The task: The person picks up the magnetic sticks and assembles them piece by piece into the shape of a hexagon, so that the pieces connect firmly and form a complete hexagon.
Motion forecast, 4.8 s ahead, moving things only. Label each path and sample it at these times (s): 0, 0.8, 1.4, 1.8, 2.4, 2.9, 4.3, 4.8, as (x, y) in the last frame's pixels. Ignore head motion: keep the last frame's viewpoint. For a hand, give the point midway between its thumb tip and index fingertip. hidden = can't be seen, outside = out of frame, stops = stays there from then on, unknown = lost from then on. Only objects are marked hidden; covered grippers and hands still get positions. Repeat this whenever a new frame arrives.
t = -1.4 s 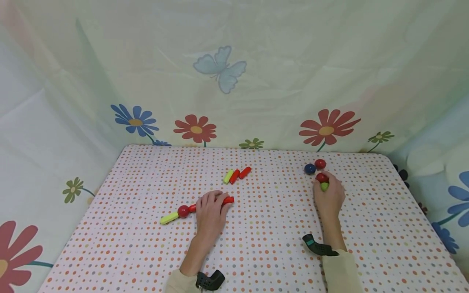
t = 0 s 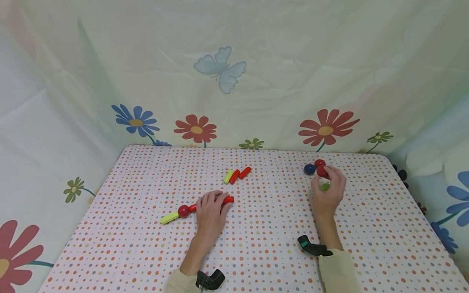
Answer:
red magnetic ball: (322, 172) (243, 192) (240, 197) (239, 197) (235, 196) (234, 197) (229, 199) (229, 198)
right hand: (332, 171) (252, 193) (249, 197) (249, 197) (250, 196) (250, 197) (257, 172) (255, 177)

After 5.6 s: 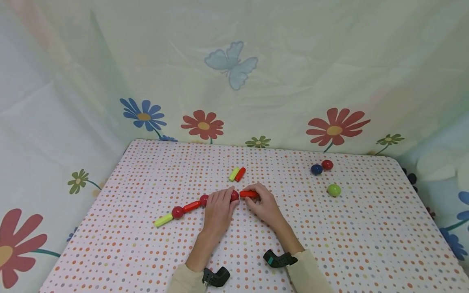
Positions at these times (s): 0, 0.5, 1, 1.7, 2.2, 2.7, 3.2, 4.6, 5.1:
chain of magnetic sticks and balls: (203, 200) (203, 200) (200, 201) (196, 202) (194, 203) stops
red magnetic ball: (234, 195) (234, 196) (230, 194) (221, 191) stops
red magnetic stick: (248, 194) (247, 196) (242, 195) (237, 195) stops
right hand: (255, 195) (255, 196) (257, 196) (257, 195) (258, 195) (258, 191) (269, 182) (317, 167) (320, 169)

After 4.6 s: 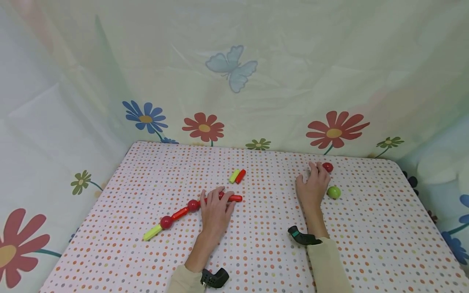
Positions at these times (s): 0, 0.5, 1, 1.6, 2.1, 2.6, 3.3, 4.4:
blue magnetic ball: hidden (311, 173) (311, 174) (307, 174) (276, 177) (254, 193) (251, 196) (249, 195)
right hand: (317, 169) (320, 171) (322, 172) (317, 172) (285, 177) (261, 193) (259, 196) (256, 196)

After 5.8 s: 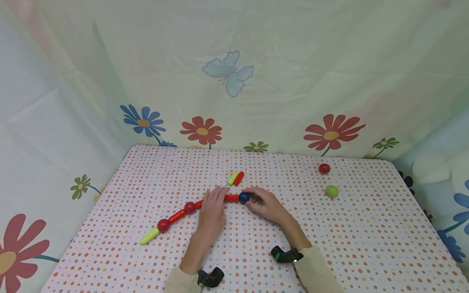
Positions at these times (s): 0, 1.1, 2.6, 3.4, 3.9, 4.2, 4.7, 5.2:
left hand: (236, 197) (205, 205) (207, 216) (218, 237) (226, 242) (229, 239) (235, 241) (235, 243)

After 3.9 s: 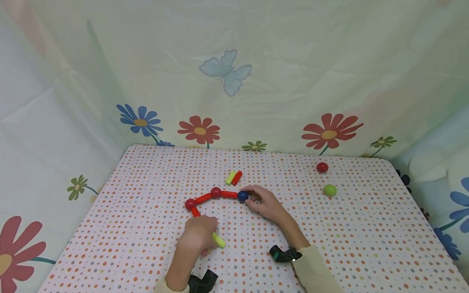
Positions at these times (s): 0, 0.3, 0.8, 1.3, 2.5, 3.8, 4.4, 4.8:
chain of magnetic sticks and balls: (191, 204) (191, 205) (191, 210) (191, 212) (205, 232) (190, 215) stops
blue magnetic ball: (243, 196) (243, 196) (243, 196) (242, 197) (242, 196) (238, 196) (234, 187) (233, 185)
left hand: (224, 242) (228, 239) (233, 241) (233, 243) (237, 200) (242, 197) (243, 187) (243, 185)

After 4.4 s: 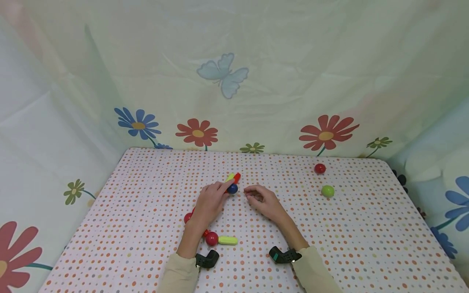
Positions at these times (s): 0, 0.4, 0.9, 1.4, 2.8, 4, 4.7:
red magnetic stick: (236, 178) (236, 178) (236, 178) (236, 177) (244, 187) stops
right hand: (256, 193) (256, 194) (254, 188) (248, 183) (247, 186) (246, 189) (246, 190)

